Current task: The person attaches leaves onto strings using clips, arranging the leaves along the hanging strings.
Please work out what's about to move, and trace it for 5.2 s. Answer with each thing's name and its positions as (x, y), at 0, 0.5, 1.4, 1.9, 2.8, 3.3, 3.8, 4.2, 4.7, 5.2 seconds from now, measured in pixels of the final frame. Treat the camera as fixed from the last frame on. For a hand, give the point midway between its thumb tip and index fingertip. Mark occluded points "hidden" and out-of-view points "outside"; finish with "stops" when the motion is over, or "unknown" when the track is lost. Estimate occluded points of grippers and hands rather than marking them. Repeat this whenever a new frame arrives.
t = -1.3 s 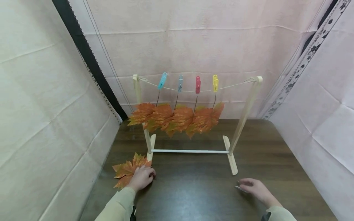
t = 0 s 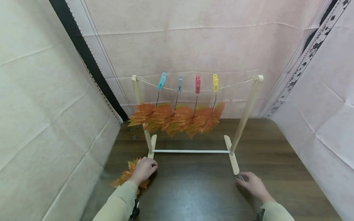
orange maple leaf: (131, 174) (148, 178) (172, 167) (182, 162) (204, 153) (212, 145) (217, 134) (225, 130) (231, 124) (233, 120)
gray plastic clothespin: (240, 178) (242, 159) (238, 135) (238, 128) (240, 117) (242, 106) (244, 91) (245, 81) (243, 74) (240, 76)
left hand: (157, 167) (162, 156) (179, 144) (189, 139) (210, 128) (217, 119) (221, 110) (228, 105) (233, 97) (235, 94)
right hand: (237, 177) (240, 157) (237, 134) (237, 126) (239, 112) (243, 101) (246, 84) (245, 75) (244, 68) (241, 69)

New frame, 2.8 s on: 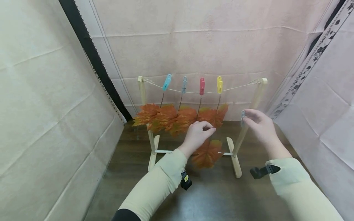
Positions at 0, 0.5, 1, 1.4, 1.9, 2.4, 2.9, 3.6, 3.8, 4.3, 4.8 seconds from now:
orange maple leaf: (207, 153) (215, 145) (220, 135) (229, 131) (234, 125) (237, 122) (238, 119) (231, 117) stops
gray plastic clothespin: (243, 118) (246, 108) (248, 93) (249, 84) (247, 77) (244, 78) (243, 81) stops
left hand: (214, 129) (220, 121) (225, 112) (232, 107) (236, 99) (238, 96) (240, 96) (239, 99) (236, 100) (223, 92) (202, 90)
right hand: (243, 114) (246, 103) (249, 87) (249, 78) (248, 71) (245, 71) (243, 75) (247, 71) (250, 70) (260, 68) (264, 76)

